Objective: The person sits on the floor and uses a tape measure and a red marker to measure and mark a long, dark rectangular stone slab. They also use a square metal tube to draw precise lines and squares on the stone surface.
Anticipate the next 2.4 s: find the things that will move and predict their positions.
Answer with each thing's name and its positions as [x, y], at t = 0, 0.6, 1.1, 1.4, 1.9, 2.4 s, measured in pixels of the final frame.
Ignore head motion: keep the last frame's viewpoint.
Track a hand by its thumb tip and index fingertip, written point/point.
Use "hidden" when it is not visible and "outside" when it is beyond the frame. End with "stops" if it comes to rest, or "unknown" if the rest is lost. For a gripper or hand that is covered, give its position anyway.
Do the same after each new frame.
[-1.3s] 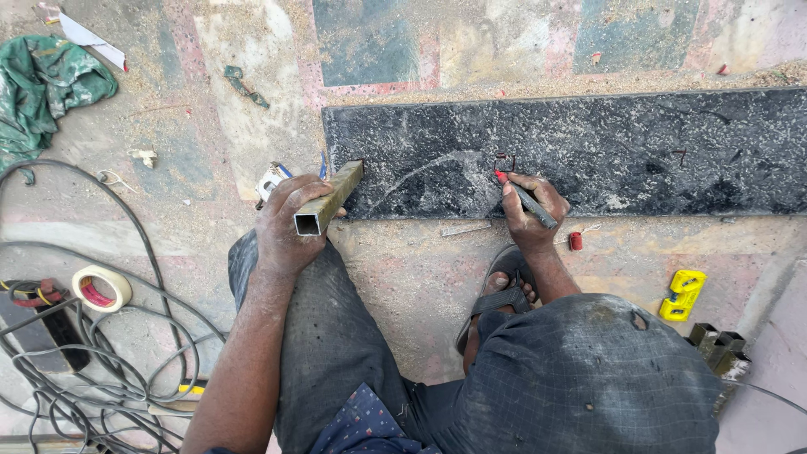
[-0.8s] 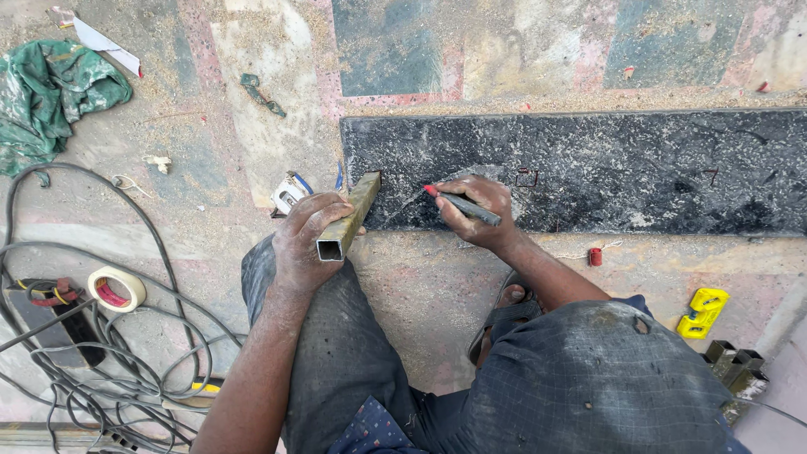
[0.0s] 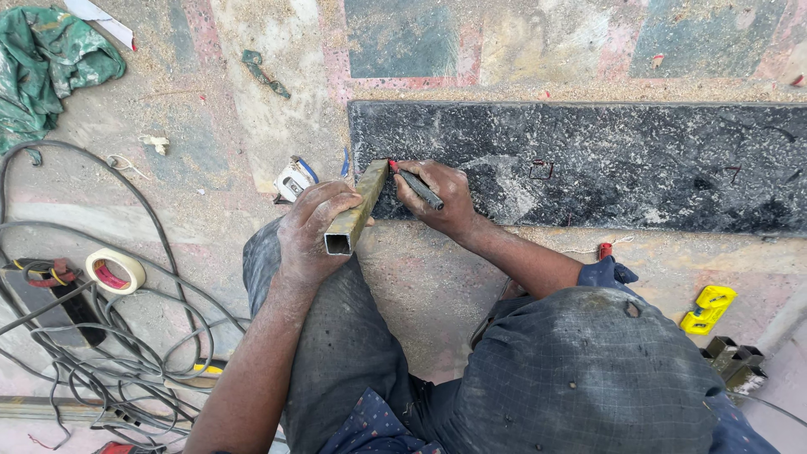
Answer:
red marker with dark barrel: [416, 185] [415, 186] [414, 205] [415, 216] [399, 215] [427, 129]
right hand: [397, 184]/[399, 166] [396, 184]/[397, 168] [396, 202]/[397, 187] [398, 213]/[402, 202] [386, 211]/[391, 196] [404, 147]/[410, 137]

